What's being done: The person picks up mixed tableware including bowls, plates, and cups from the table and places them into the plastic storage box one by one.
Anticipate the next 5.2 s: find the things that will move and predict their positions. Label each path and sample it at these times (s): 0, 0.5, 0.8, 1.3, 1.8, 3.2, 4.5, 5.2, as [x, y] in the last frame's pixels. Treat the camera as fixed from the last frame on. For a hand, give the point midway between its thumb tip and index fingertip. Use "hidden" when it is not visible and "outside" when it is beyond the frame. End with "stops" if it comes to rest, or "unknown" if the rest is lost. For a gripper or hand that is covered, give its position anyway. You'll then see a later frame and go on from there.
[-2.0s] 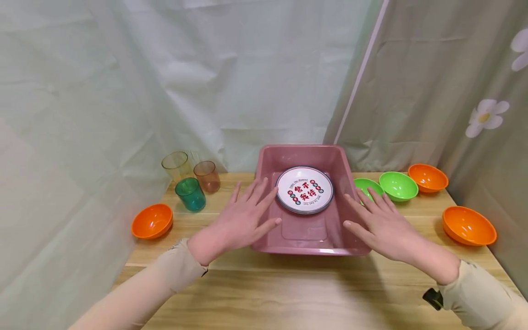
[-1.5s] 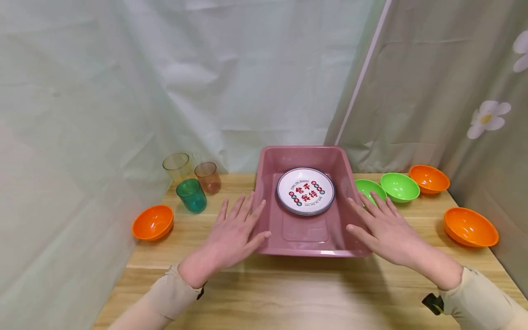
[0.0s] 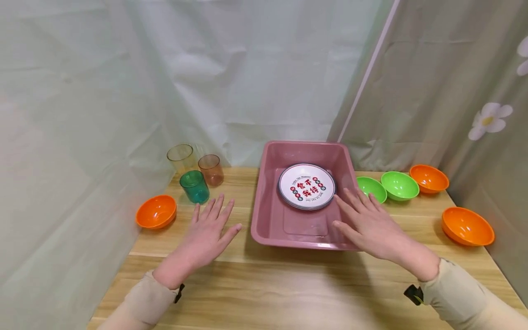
orange plastic bowl: [156, 212] [156, 212] [156, 212] [156, 212] [158, 211] [155, 208] [206, 179] [279, 173]
left hand: [227, 213] [168, 207] unknown

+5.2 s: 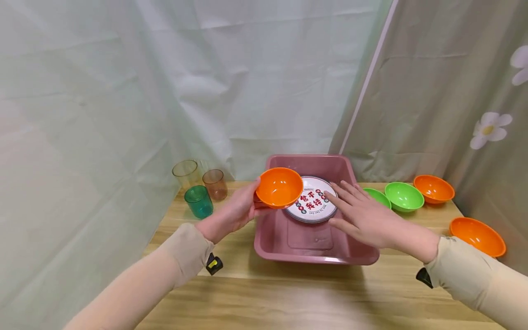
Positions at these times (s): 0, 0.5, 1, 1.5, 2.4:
orange plastic bowl: [280, 188] [314, 193] [323, 196] [321, 199] [323, 189]
left hand: [256, 180] [291, 182] [300, 185] [300, 189] [281, 197]
right hand: [318, 208] [344, 199] [335, 186] [326, 194] [327, 184]

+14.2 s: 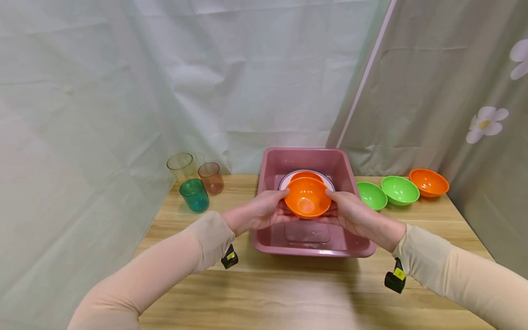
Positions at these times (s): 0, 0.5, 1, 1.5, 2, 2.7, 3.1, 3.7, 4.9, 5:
orange plastic bowl: [308, 198] [309, 197] [305, 187] [302, 176] [308, 173] [310, 174] [307, 178] [307, 182] stops
left hand: [284, 193] [286, 194] [282, 183] [279, 174] [285, 170] [290, 168] [283, 173] [283, 178] [294, 173] [291, 179]
right hand: [314, 193] [314, 194] [322, 185] [322, 200] [322, 218] unknown

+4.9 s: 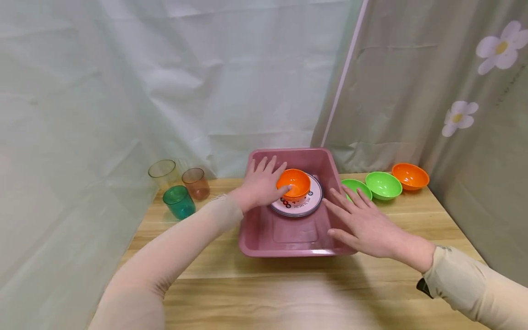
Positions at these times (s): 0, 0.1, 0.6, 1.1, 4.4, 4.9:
left hand: [280, 174] [277, 180] [267, 215] [267, 222] [374, 234] [373, 235]

